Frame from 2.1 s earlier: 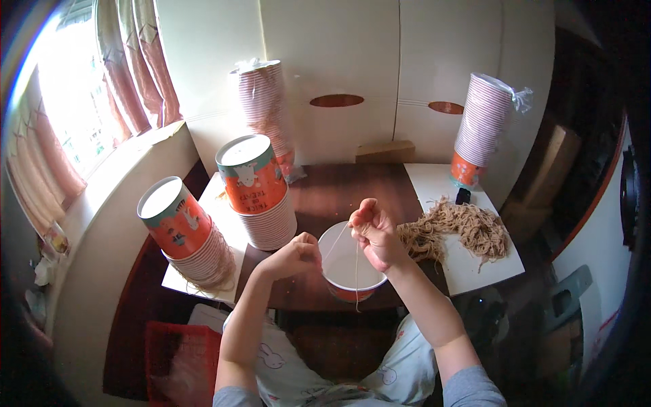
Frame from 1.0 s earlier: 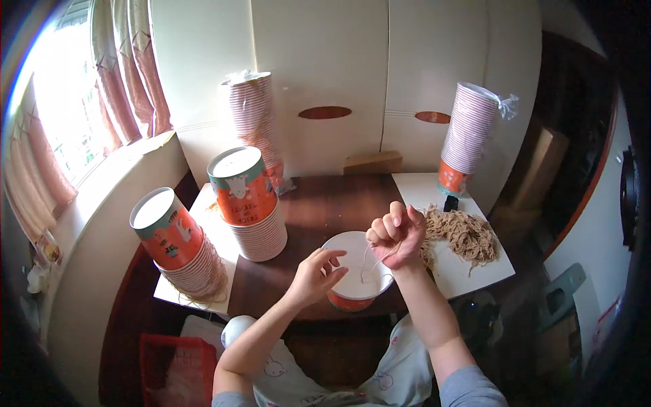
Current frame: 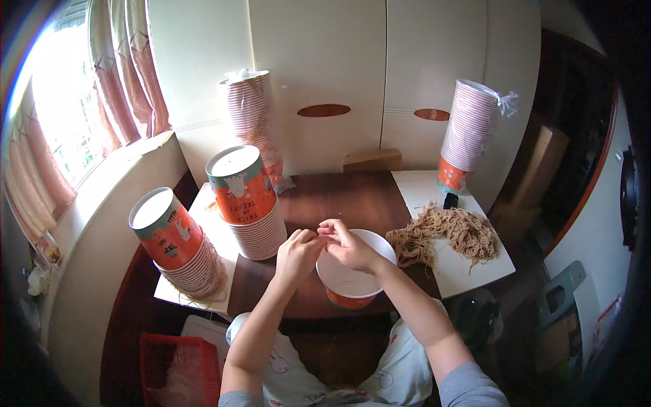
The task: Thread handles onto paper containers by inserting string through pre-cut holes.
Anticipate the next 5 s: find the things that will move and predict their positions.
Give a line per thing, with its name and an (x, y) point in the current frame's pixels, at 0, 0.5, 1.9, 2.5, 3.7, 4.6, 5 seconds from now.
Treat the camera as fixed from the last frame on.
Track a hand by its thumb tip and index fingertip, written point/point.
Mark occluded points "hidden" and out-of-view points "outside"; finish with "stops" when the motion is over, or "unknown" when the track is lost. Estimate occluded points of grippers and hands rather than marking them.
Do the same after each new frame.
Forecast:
piece of tan twine: (341, 263) (353, 275) (327, 246) (326, 249) (331, 262) stops
left hand: (321, 247)/(325, 238) (317, 241)/(321, 231) (318, 244)/(321, 242) (317, 249)/(319, 244) (327, 255)/(330, 252) (323, 258)/(322, 255) (325, 263)/(322, 259)
right hand: (326, 244)/(323, 224) (328, 238)/(330, 237) (332, 245)/(335, 246) (331, 248)/(331, 248) (343, 259)/(337, 258) (328, 275)/(330, 272) (326, 261)/(328, 249)

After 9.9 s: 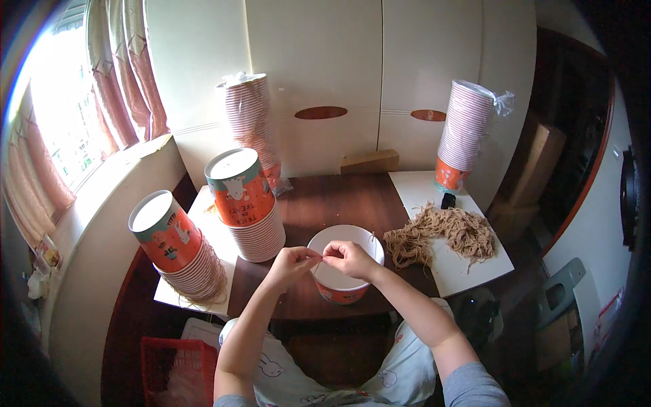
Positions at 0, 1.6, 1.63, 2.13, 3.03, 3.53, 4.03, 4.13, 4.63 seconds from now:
orange and teal paper bucket: (345, 267) (344, 265) (343, 264) (342, 266) (115, 172) (146, 212) (157, 227) (157, 230) (171, 229)
piece of tan twine: (320, 257) (340, 229) (339, 229) (327, 254) (220, 290) (184, 300) (206, 309) hidden hidden
left hand: (318, 260)/(320, 259) (315, 279)/(312, 276) (314, 279)/(312, 276) (318, 263)/(308, 268) (109, 213)/(103, 189) (142, 256)/(132, 236) (159, 219)/(149, 203) (164, 225)/(155, 213) (235, 179)/(223, 162)
right hand: (324, 258)/(325, 258) (345, 221)/(351, 208) (345, 222)/(351, 210) (330, 242)/(334, 231) (169, 271)/(157, 260) (202, 302)/(193, 292) (233, 335)/(224, 326) (250, 340)/(240, 330) (285, 367)/(271, 347)

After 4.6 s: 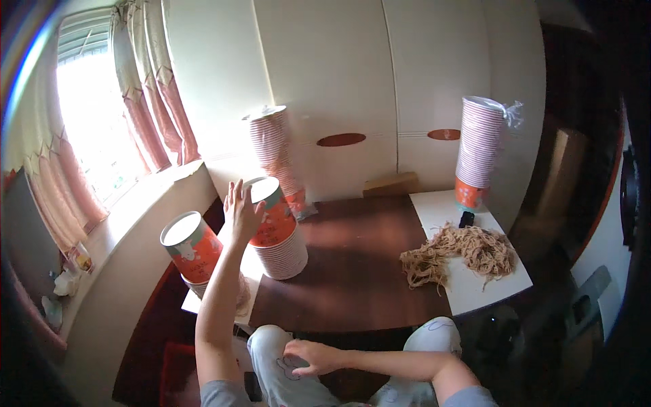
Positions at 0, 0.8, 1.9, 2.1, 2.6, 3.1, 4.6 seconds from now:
orange and teal paper bucket: (265, 211) (269, 181) (348, 271) (358, 283) (353, 296) (343, 308) (355, 301)
left hand: (260, 204)/(249, 189) (239, 151)/(233, 150) (315, 254)/(330, 248) (321, 266)/(335, 261) (326, 275)/(331, 264) (329, 276)/(321, 276) (327, 281)/(323, 280)
right hand: (296, 374)/(285, 355) (294, 368)/(283, 343) (400, 238)/(382, 229) (400, 261)/(381, 234) (384, 281)/(374, 258) (365, 292)/(356, 268) (399, 252)/(397, 240)

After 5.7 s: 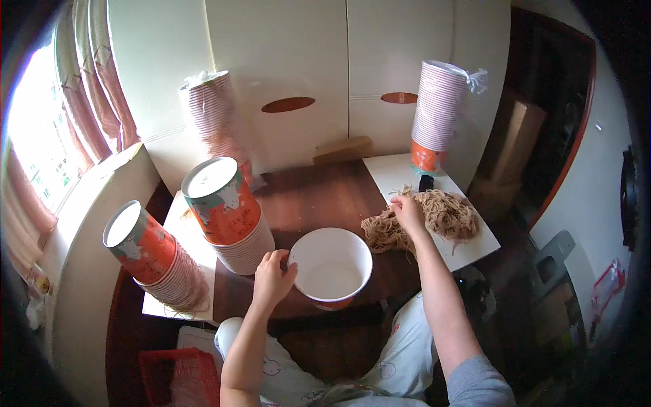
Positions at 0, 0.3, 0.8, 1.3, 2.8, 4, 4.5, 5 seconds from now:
orange and teal paper bucket: (330, 268) (331, 267) (331, 267) (343, 270) stops
piece of tan twine: hidden (408, 252) (400, 246) (309, 258) (305, 259) (303, 261) (300, 262) (279, 265)
left hand: (294, 265)/(287, 253) (291, 260)/(280, 250) (291, 258)/(286, 250) (306, 270)/(305, 259) (298, 264)/(302, 261) (298, 263)/(299, 259) (291, 260)/(289, 259) (233, 241)/(233, 246)
right hand: (392, 205)/(392, 202) (408, 244)/(401, 246) (405, 245)/(403, 242) (312, 257)/(311, 255) (310, 260)/(311, 259) (308, 259)/(308, 259) (315, 262)/(312, 256) (323, 246)/(323, 241)

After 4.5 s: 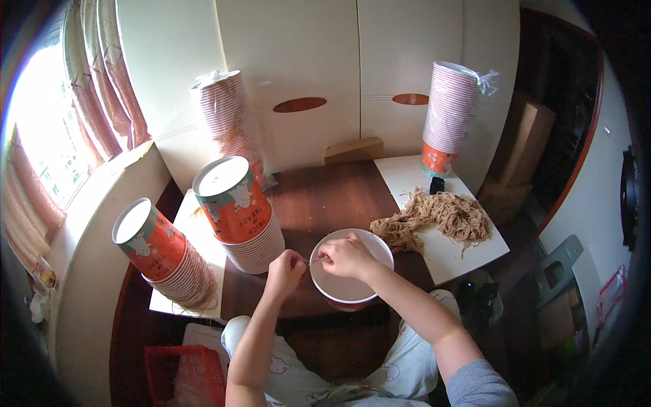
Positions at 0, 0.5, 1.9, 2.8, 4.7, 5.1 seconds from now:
piece of tan twine: (309, 261) (288, 265) (307, 249) (303, 262) (304, 256) (308, 256)
left hand: (300, 260)/(299, 259) (243, 239)/(242, 244) (300, 246)/(302, 250) (297, 249)/(296, 250) (303, 258)/(304, 259) (301, 255)/(305, 261)
right hand: (325, 262)/(322, 256) (333, 246)/(333, 242) (312, 245)/(317, 243) (308, 257)/(307, 248) (306, 254)/(309, 247) (310, 256)/(307, 252)

